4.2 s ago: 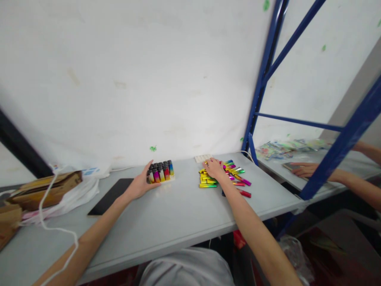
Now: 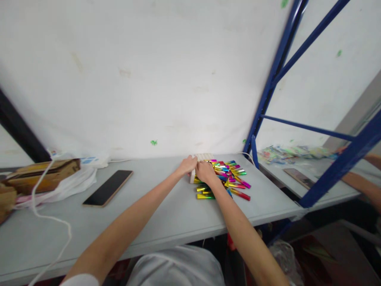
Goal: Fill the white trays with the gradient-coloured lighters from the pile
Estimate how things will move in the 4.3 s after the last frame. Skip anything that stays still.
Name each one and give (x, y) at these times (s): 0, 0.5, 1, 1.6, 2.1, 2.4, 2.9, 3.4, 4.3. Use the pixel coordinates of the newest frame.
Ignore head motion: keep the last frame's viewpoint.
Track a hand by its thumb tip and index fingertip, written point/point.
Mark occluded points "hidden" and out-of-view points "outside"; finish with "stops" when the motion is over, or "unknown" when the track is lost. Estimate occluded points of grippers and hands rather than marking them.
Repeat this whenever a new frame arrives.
white slotted tray: (193, 172) (187, 174) (184, 173) (179, 169) (182, 164) (189, 159) (189, 158) (192, 157) (186, 158)
left hand: (198, 157)/(194, 160) (191, 156)/(190, 161) (184, 157)/(183, 162) (175, 173)/(178, 170) (179, 168)/(181, 166) (188, 161)/(189, 159) (188, 160)/(190, 159) (190, 160)/(191, 159) (181, 168)/(183, 164)
right hand: (195, 165)/(195, 167) (197, 164)/(197, 168) (193, 168)/(195, 170) (193, 170)/(194, 170) (193, 169)/(194, 170) (193, 169)/(194, 170) (193, 169)/(194, 170) (193, 169)/(194, 170) (204, 162)/(203, 163)

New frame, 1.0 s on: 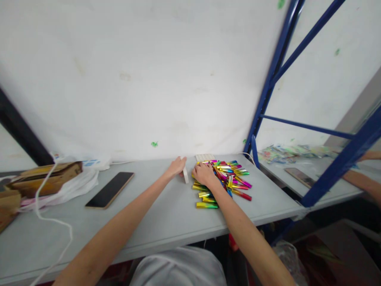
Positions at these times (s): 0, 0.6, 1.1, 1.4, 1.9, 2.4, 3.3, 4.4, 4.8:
white slotted tray: (185, 174) (179, 170) (183, 165) (190, 160) (189, 159) (192, 158) (187, 159) stops
left hand: (184, 158)/(183, 163) (176, 174)/(179, 171) (179, 169)/(182, 167) (189, 161)/(189, 160) (189, 161)/(190, 159) (190, 161)/(191, 160) (182, 169)/(183, 165) (179, 168)/(181, 166) (180, 168)/(183, 164)
right hand: (194, 169)/(195, 171) (193, 170)/(195, 171) (194, 170)/(195, 171) (194, 170)/(195, 171) (193, 170)/(195, 171) (193, 170)/(195, 171) (204, 162)/(203, 163) (209, 161)/(209, 159) (215, 160)/(214, 162)

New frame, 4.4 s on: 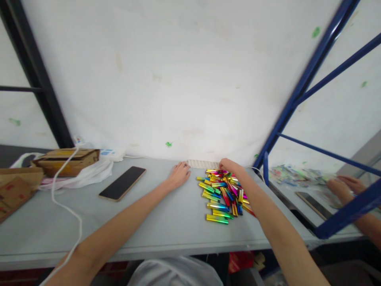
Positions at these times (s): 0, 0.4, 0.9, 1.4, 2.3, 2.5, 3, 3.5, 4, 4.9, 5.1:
white slotted tray: (197, 164) (197, 164) (205, 164) stops
white slotted tray: (214, 165) (214, 165) (217, 158) (198, 163) (181, 184) (183, 188) (191, 190) stops
magenta-gold lighter: hidden hidden hidden hidden (225, 168) (224, 164) (191, 175) (196, 175) (199, 175) (187, 180) (187, 178)
left hand: (188, 172)/(190, 170) (189, 171)/(192, 168) (197, 171)/(202, 168) (189, 161)/(192, 157) (175, 192)/(174, 179) (176, 197)/(177, 182) (185, 200)/(183, 184) stops
right hand: (218, 169)/(219, 167) (225, 169)/(223, 171) (223, 161)/(221, 162) (208, 169)/(205, 171) (227, 171)/(225, 170) (227, 165)/(224, 162) (193, 168)/(191, 164) (190, 171)/(189, 171) (192, 171)/(197, 180) (185, 176)/(188, 184) (185, 176)/(187, 183)

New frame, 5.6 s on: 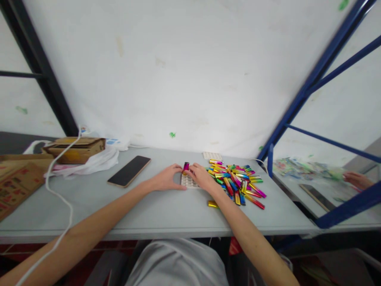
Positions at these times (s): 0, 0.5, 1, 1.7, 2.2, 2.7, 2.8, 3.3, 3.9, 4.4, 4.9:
blue-gold lighter: hidden hidden (217, 166) (207, 166) (206, 166) (202, 163) (200, 165) (189, 172) (186, 171) stops
magenta-gold lighter: hidden hidden hidden hidden hidden hidden hidden hidden hidden (217, 171) (215, 161)
right hand: (185, 172)/(186, 172) (217, 170)/(217, 168) (215, 170)/(214, 169) (203, 159)/(203, 169) (199, 162)/(205, 173) (198, 163)/(200, 170) (196, 165)/(199, 171) (187, 172)/(190, 176) (217, 165)/(217, 167) (213, 171)/(214, 173) (211, 159)/(211, 162)

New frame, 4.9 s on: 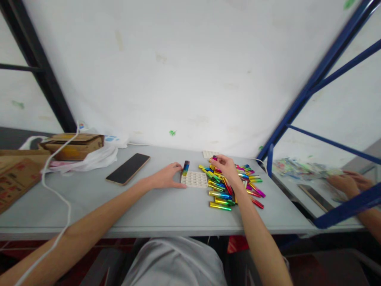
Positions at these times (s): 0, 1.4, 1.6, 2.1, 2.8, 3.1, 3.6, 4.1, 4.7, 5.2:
magenta-gold lighter: (215, 160) (198, 166) (195, 173) (188, 172) stops
green-gold lighter: hidden hidden hidden hidden hidden (215, 172) (214, 171) (211, 165) (207, 168) (207, 166)
right hand: (211, 158)/(211, 161) (192, 166)/(195, 169) (190, 168)/(192, 170) (186, 171)/(186, 171) (208, 170)/(211, 172) (211, 176)/(214, 175) (214, 172)/(212, 174) (203, 163)/(209, 169) (197, 165)/(204, 175) (199, 164)/(206, 172)

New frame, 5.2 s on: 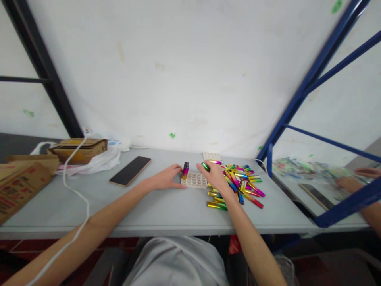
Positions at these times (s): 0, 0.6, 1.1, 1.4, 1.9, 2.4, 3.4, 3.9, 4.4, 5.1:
green-gold lighter: (206, 167) (190, 175) (185, 176) (185, 176) (185, 176) (185, 176) (185, 176) (185, 176) (185, 176) hidden
green-gold lighter: hidden hidden hidden hidden (214, 187) (214, 180) (206, 167) (208, 170) (190, 176) (186, 179)
right hand: (198, 165)/(205, 172) (189, 174)/(194, 182) (186, 179)/(188, 180) (202, 173)/(202, 175) (218, 189)/(216, 188) (216, 179)/(216, 177) (204, 157)/(203, 166) (207, 157)/(208, 174) (191, 172)/(191, 173) (188, 179)/(189, 181)

